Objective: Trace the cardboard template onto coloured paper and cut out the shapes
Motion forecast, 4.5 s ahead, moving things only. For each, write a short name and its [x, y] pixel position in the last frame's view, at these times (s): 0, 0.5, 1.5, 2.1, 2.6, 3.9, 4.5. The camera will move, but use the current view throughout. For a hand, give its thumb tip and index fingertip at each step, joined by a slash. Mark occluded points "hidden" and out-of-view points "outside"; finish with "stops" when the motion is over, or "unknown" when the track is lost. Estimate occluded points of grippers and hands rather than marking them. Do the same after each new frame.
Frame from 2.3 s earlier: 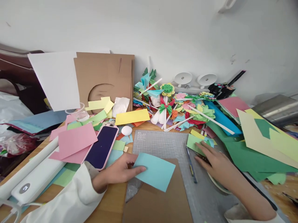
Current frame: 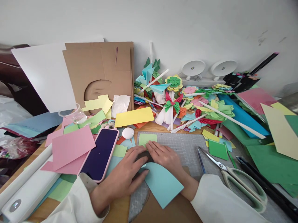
light blue paper sheet: [162, 184] [162, 183] [154, 163] [156, 165] [157, 149] [154, 146] [149, 155]
small light green paper square: [148, 139] [148, 139] [190, 136] [224, 156] stops
left hand: [145, 170]/[151, 162] [145, 170]/[151, 162] [145, 166]/[139, 175] [149, 167]/[149, 159] [143, 166]/[149, 151] [151, 168]/[150, 144] [135, 155]/[149, 150]
right hand: [153, 152]/[146, 146] [153, 151]/[146, 146] [209, 148]/[194, 137] [188, 173]/[174, 162] [166, 142]/[171, 146] [164, 139]/[162, 136] [167, 156]/[162, 161]

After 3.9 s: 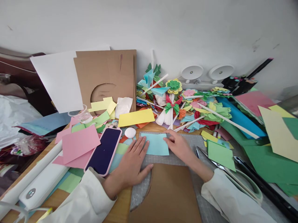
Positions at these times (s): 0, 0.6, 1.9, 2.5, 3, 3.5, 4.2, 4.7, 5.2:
light blue paper sheet: [155, 144] [150, 151] [149, 146] [150, 146] [151, 146] [150, 146] [150, 146] [153, 144] [156, 164]
left hand: [152, 165]/[151, 142] [137, 152]/[149, 148] [133, 152]/[147, 142] [132, 153]/[147, 142] [132, 152]/[146, 142] [132, 152]/[147, 142] [133, 153]/[146, 142] [142, 148]/[146, 151] [151, 158]/[145, 168]
right hand: [164, 138]/[162, 136] [165, 152]/[161, 156] [158, 158]/[152, 157] [162, 156]/[155, 143] [162, 157]/[156, 144] [161, 157]/[156, 144] [159, 157]/[155, 144] [162, 145]/[159, 142] [167, 144]/[164, 142]

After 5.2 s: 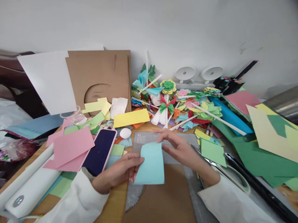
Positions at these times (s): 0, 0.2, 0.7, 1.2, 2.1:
light blue paper sheet: [151, 164] [154, 149] [150, 142] stops
left hand: [145, 158]/[140, 168] [135, 147]/[135, 160] [141, 157]/[143, 144] [141, 156]/[143, 143] [140, 153]/[143, 143]
right hand: [160, 143]/[159, 142] [161, 137]/[161, 136] [158, 135]/[157, 134] [159, 151]/[157, 138] [159, 152]/[155, 144]

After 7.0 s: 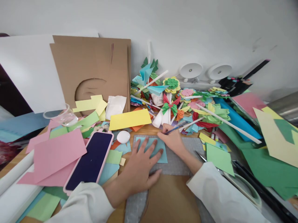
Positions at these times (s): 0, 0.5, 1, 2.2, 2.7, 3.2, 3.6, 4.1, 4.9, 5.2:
light blue paper sheet: [151, 149] [151, 149] [151, 149] outside [198, 206] [184, 202] [187, 203] [189, 203] [192, 204] [193, 204]
brown cardboard template: [169, 200] [169, 200] [169, 200] outside [155, 221] [138, 202] [140, 203] [143, 202] [144, 199] [144, 198]
blue pen: [178, 127] [179, 127] [179, 127] outside outside [207, 208] [211, 215] [210, 208] [208, 205] [207, 205]
left hand: [160, 171]/[163, 153] [159, 171]/[163, 153] [159, 171]/[163, 152] outside/[157, 206] unknown
right hand: [160, 133]/[166, 135] [160, 133]/[166, 135] [161, 131]/[168, 135] [233, 214]/[245, 205] [217, 188]/[223, 182] [184, 180]/[186, 181] [187, 183]/[183, 182] [190, 178]/[187, 179] stops

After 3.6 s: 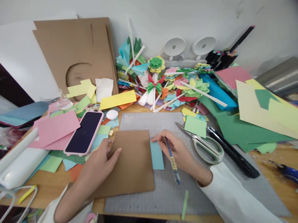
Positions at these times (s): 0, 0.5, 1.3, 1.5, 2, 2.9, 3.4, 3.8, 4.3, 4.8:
light blue paper sheet: [157, 155] [158, 155] [159, 155] [160, 154] [159, 156] [159, 156] [159, 156] [159, 156] [159, 157] [147, 158]
brown cardboard template: [126, 163] [128, 162] [129, 161] [129, 160] [130, 160] [130, 161] [130, 160] [130, 160] [129, 160] [97, 151]
blue pen: [173, 160] [173, 157] [172, 156] [172, 156] [186, 136] [179, 141] [178, 145] [177, 150] [184, 142] [175, 154]
left hand: [120, 148]/[115, 144] [129, 151]/[120, 132] [131, 151]/[126, 134] [132, 151]/[127, 134] [132, 151]/[127, 135] [132, 151]/[127, 134] [132, 150]/[127, 134] [132, 150]/[127, 134] [128, 148]/[124, 133] [87, 142]/[83, 127]
right hand: [159, 142]/[156, 142] [162, 139]/[159, 140] [161, 140]/[159, 141] [162, 140]/[159, 141] [172, 126]/[166, 127] [161, 142]/[161, 142] [161, 147]/[161, 148] [161, 161]/[164, 162] [165, 139]/[160, 140] [161, 151]/[163, 147]

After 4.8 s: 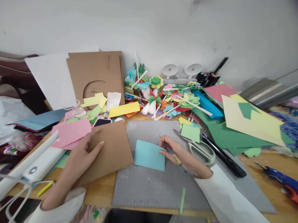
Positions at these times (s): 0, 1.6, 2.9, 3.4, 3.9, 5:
light blue paper sheet: [150, 155] [136, 144] [126, 134] [127, 135] stops
brown cardboard template: [106, 152] [140, 163] stops
blue pen: [173, 155] [167, 151] stops
scissors with pale handles: [197, 149] [211, 163] [143, 146] [143, 149] stops
left hand: [103, 141]/[99, 130] [130, 141]/[128, 135] [129, 136]/[129, 144] [130, 137]/[131, 146] [130, 138]/[130, 146] [131, 140]/[132, 147]
right hand: [161, 150]/[163, 147] [210, 167]/[215, 172] [148, 156]/[148, 170] [148, 157]/[147, 170] [148, 157]/[148, 170] [147, 156]/[145, 170]

